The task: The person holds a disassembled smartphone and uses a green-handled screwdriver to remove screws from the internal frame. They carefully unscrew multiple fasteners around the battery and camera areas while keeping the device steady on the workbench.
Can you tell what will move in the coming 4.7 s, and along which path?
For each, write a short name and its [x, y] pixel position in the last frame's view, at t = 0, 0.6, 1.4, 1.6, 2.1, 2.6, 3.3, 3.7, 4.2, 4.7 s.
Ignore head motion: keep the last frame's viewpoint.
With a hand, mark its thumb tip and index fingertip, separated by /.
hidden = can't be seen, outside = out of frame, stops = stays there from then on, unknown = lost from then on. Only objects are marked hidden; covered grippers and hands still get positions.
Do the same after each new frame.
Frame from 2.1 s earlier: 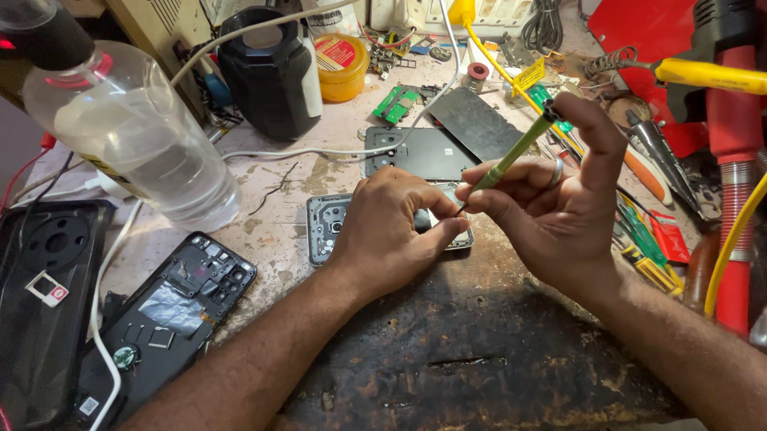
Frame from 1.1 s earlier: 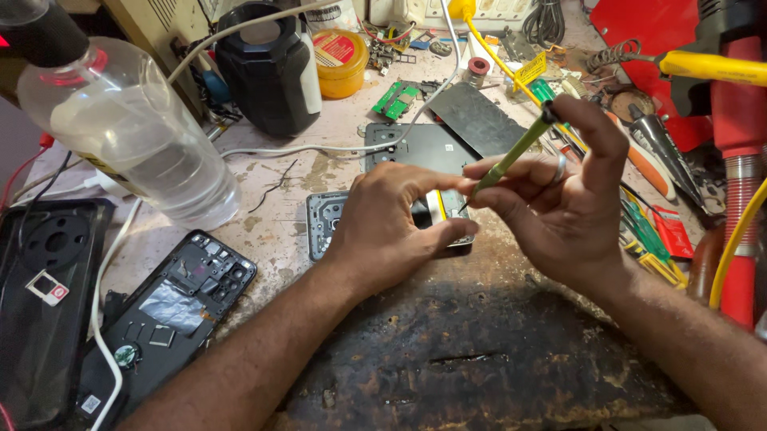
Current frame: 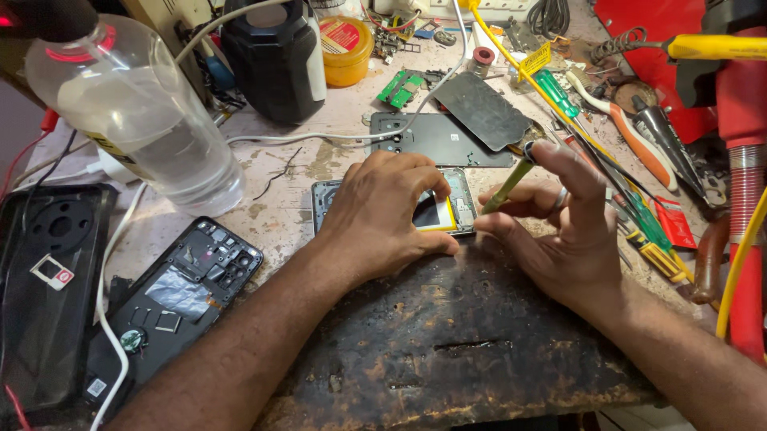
green-handled screwdriver: [509, 184] [500, 185] [511, 182] [506, 188] [496, 197] [506, 190] [527, 94] [526, 91] [534, 113] [541, 125]
left hand: [455, 257]/[441, 197] [447, 255]/[431, 200] [450, 252]/[433, 199] [447, 253]/[429, 203] [449, 254]/[432, 201] [448, 257]/[431, 202] [451, 257]/[436, 202] [451, 257]/[436, 203] [467, 207]/[448, 169] [467, 199]/[451, 193]
right hand: [486, 220]/[538, 154] [499, 209]/[533, 162] [482, 211]/[547, 151] [491, 216]/[538, 165] [482, 227]/[521, 171] [481, 223]/[540, 164] [493, 129]/[556, 58] [491, 129]/[552, 58] [504, 144]/[592, 65] [490, 162]/[604, 72]

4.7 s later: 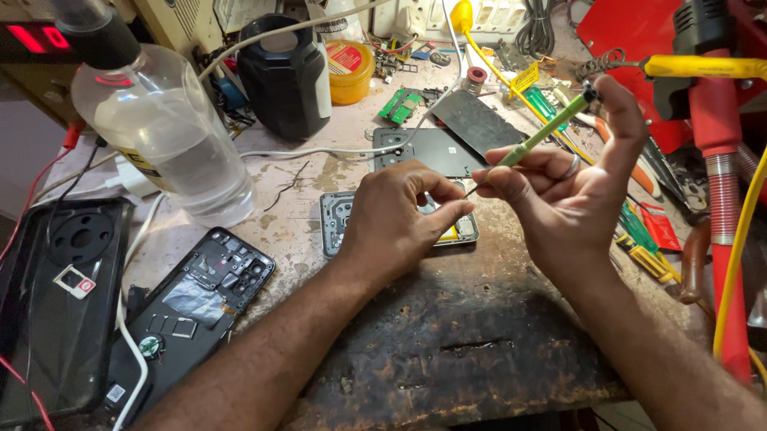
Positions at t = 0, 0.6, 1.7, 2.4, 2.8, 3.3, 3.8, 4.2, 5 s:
green-handled screwdriver: [536, 140] [535, 147] [507, 186] [507, 198] [487, 207] [496, 202] [497, 200] [495, 197] [499, 201]
left hand: [469, 207]/[454, 202] [473, 211]/[453, 208] [449, 263]/[437, 223] [459, 262]/[456, 202] [447, 257]/[457, 226] [448, 257]/[432, 199] [452, 258]/[439, 186] stops
right hand: [490, 174]/[590, 93] [486, 185]/[590, 108] [484, 225]/[535, 151] [482, 219]/[540, 172] [487, 231]/[517, 188] [483, 227]/[520, 178] [479, 221]/[523, 175] [480, 229]/[520, 175] [477, 233]/[527, 175]

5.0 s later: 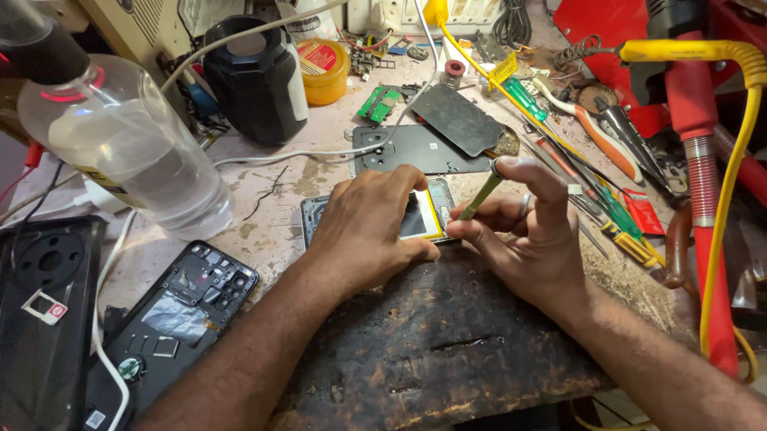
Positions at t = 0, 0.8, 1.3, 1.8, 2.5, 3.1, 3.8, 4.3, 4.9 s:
green-handled screwdriver: [479, 196] [513, 162] [513, 213] [516, 209] [534, 184] [458, 199] [451, 192] [449, 190] [491, 150]
left hand: [436, 258]/[418, 187] [436, 258]/[418, 187] [435, 257]/[423, 188] [433, 260]/[438, 209] [434, 265]/[433, 232] [431, 264]/[402, 200] [434, 263]/[400, 198] [432, 262]/[402, 196] [430, 262]/[415, 198]
right hand: [460, 230]/[505, 169] [473, 188]/[498, 151] [464, 221]/[463, 208] [461, 218]/[465, 208] [488, 192]/[487, 192] [443, 226]/[453, 219] [444, 221]/[451, 217] [443, 210]/[449, 207] [473, 175]/[466, 172]

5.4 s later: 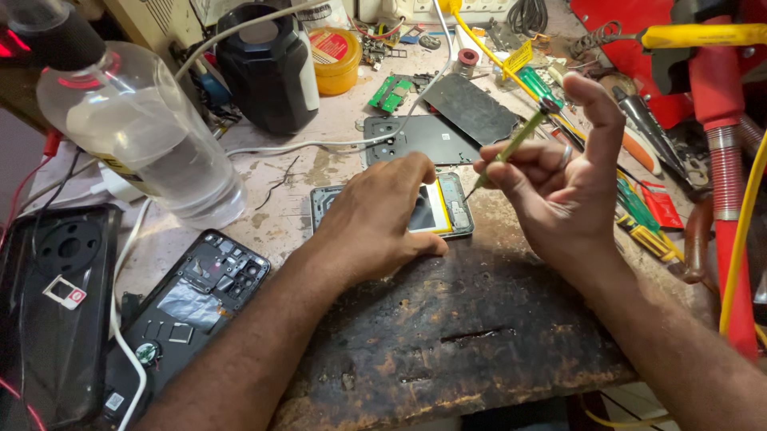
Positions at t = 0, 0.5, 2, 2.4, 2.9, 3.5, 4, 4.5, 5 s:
green-handled screwdriver: [513, 145] [486, 155] [496, 185] [485, 195] [504, 182] [492, 193] [514, 148] [498, 162] [491, 167]
left hand: [443, 256]/[418, 194] [449, 257]/[421, 177] [448, 258]/[420, 178] [449, 255]/[421, 175] [450, 255]/[423, 172] [450, 256]/[421, 174] stops
right hand: [495, 165]/[561, 90] [474, 178]/[514, 120] [472, 218]/[520, 160] [467, 225]/[508, 169] [478, 218]/[531, 151] [482, 226]/[515, 170] [484, 185]/[541, 111] [477, 193]/[524, 129] [476, 193]/[513, 141]

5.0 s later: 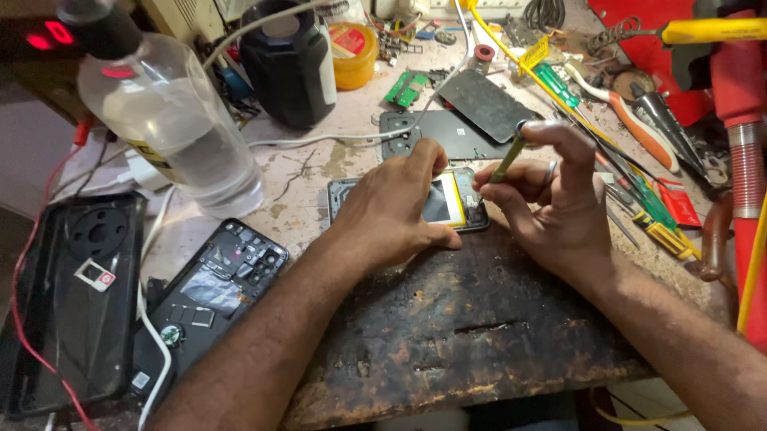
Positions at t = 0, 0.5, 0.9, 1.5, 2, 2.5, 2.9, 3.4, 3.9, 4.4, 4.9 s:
green-handled screwdriver: [507, 160] [518, 133] [504, 142] [503, 146] [499, 138] [497, 142] [492, 140] [496, 119] [483, 130] [481, 131] [509, 125]
right hand: [491, 187]/[530, 134] [490, 167]/[542, 103] [485, 173]/[529, 114] [482, 176]/[527, 111] [477, 170]/[523, 102] [470, 178]/[521, 110] [471, 174]/[511, 107] [475, 155]/[522, 80] [460, 163]/[501, 99] [463, 160]/[503, 98] [486, 155]/[534, 88]

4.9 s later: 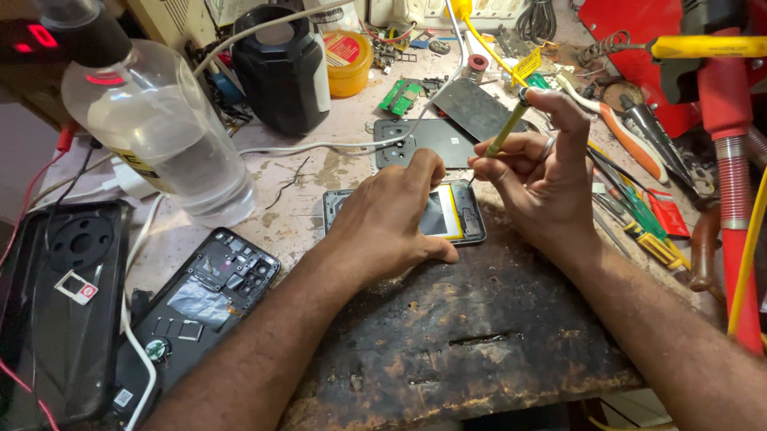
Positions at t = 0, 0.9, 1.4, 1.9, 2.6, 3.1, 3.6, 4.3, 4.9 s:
green-handled screwdriver: [503, 135] [488, 141] [500, 134] [490, 142] [435, 210] [442, 210] [483, 158] [477, 165] [476, 166]
opened smartphone with yellow-edged battery: [404, 217] [407, 216] [428, 229] [439, 234] [469, 227] stops
left hand: [460, 261]/[432, 176] [463, 262]/[436, 176] [487, 278]/[471, 183] [398, 292]/[387, 205] [418, 273]/[413, 159] [422, 270]/[414, 158] [420, 271]/[428, 190] [422, 275]/[427, 213] [420, 274]/[432, 215]
right hand: [481, 165]/[528, 100] [477, 164]/[508, 108] [492, 157]/[487, 139] [484, 155]/[487, 152] [441, 225]/[440, 206] [441, 223]/[432, 210] [464, 181]/[519, 107] [460, 189]/[513, 144] [461, 188]/[512, 145]

